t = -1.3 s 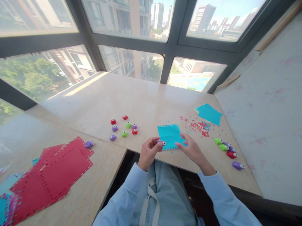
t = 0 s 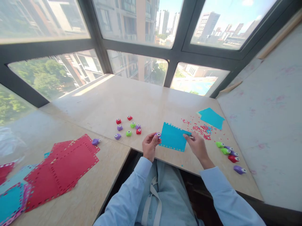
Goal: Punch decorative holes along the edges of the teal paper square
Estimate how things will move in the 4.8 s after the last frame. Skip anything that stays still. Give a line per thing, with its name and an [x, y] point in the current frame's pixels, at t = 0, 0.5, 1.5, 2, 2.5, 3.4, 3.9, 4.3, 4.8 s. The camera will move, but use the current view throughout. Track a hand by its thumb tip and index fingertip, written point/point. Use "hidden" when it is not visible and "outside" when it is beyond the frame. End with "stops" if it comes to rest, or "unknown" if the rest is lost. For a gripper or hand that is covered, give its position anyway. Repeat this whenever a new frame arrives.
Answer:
teal paper square with punched edges: [174, 137] [198, 160] [204, 142] [204, 142] [203, 143] [198, 152] [186, 150] [207, 139] [163, 139]
purple craft punch: [158, 136] [139, 144] hidden hidden [149, 142] [148, 141] [148, 143] [148, 141] hidden
left hand: [158, 135]/[157, 133] [137, 142]/[139, 143] [165, 159]/[156, 149] [189, 153]/[181, 138] [155, 138]/[155, 141] [156, 139]/[155, 140] [156, 140]/[156, 140] [155, 138]/[154, 139] [149, 136]/[150, 137]
right hand: [185, 134]/[186, 137] [207, 164]/[209, 157] [208, 148]/[214, 150] [209, 148]/[214, 149] [208, 148]/[213, 149] [200, 162]/[205, 154] [197, 154]/[199, 150] [207, 148]/[213, 146] [169, 144]/[172, 147]

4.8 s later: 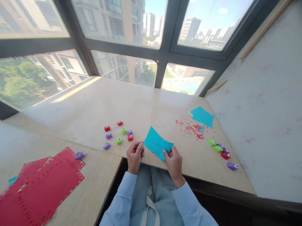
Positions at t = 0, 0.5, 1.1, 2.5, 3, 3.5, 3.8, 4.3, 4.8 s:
teal paper square with punched edges: [157, 144] [197, 136] [173, 146] [216, 144] [213, 145] [211, 144] [212, 144] [211, 144] [186, 130]
tiny teal paper scraps: [155, 145] [155, 145] [155, 145] [155, 145] [159, 144] [166, 139] [170, 136] [182, 133] hidden
left hand: [142, 143]/[143, 143] [143, 143]/[143, 143] [144, 142]/[144, 143] [158, 123]/[159, 125] [159, 147]/[159, 150] [173, 142]/[173, 139] [159, 134]/[158, 129] [180, 137]/[181, 134] [147, 132]/[149, 131]
right hand: [164, 149]/[167, 151] [200, 145]/[206, 150] [182, 149]/[183, 144] [215, 154]/[220, 154] [213, 154]/[217, 152] [212, 154]/[216, 152] [212, 153]/[217, 153] [212, 154]/[216, 152] [186, 140]/[190, 140]

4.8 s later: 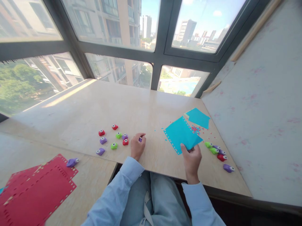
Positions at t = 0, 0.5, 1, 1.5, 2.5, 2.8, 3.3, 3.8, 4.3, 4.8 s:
teal paper square with punched edges: [182, 134] [171, 134] [200, 143] [208, 139] [182, 137] [177, 140] [176, 140] [175, 141] [174, 143] [174, 145]
purple craft punch: [141, 139] [141, 140] [141, 140] [143, 141] [145, 140] [147, 139] [151, 138] [153, 140] [154, 142] [155, 143]
left hand: [143, 136]/[145, 135] [144, 138]/[147, 136] [144, 138]/[147, 136] [145, 138]/[147, 137] [148, 139]/[150, 136] [147, 142]/[151, 134] [156, 139]/[151, 134] [157, 141]/[158, 137] [161, 144]/[155, 140] [157, 143]/[158, 140]
right hand: [182, 144]/[186, 143] [178, 142]/[178, 138] [198, 151]/[204, 151] [206, 147]/[211, 149] [188, 143]/[189, 139] [183, 145]/[185, 144] [182, 146]/[183, 144] [182, 146]/[182, 143] [181, 147]/[181, 144] [182, 146]/[180, 141]

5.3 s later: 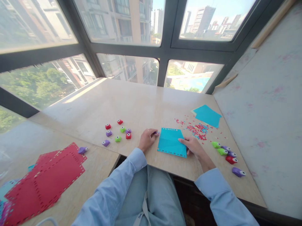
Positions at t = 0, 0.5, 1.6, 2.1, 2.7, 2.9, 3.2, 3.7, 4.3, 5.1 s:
left hand: [158, 134]/[159, 131] [157, 132]/[159, 129] [159, 131]/[158, 128] [157, 131]/[158, 130] [156, 131]/[158, 130] [158, 131]/[159, 131] [155, 127]/[153, 130] [160, 129]/[154, 133] [161, 131]/[158, 133] [160, 131]/[158, 133]

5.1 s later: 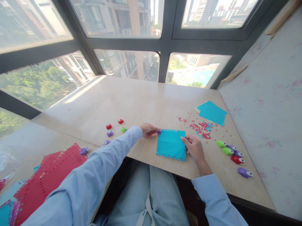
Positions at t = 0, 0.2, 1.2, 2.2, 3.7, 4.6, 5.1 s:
purple craft punch: [159, 131] [158, 131] [138, 129] stops
green craft punch: [227, 151] [227, 151] [227, 151] [230, 151] [190, 141] [188, 139] [187, 138]
left hand: [162, 130]/[159, 132] [161, 129]/[158, 132] [139, 126]/[142, 130] [162, 143]/[163, 139] [179, 139]/[177, 132] [178, 137]/[180, 136] [179, 136]/[180, 136]
right hand: [181, 137]/[182, 139] [182, 137]/[182, 139] [183, 139]/[184, 141] [232, 156]/[230, 148] [191, 143]/[188, 139] [188, 141]/[187, 137] [187, 140]/[186, 135]

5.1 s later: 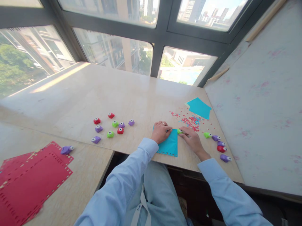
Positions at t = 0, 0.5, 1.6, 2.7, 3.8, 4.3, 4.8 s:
right hand: [180, 133]/[179, 129] [180, 133]/[179, 128] [178, 132]/[178, 127] [178, 131]/[176, 127] [177, 128]/[177, 129] [173, 130]/[181, 130] unknown

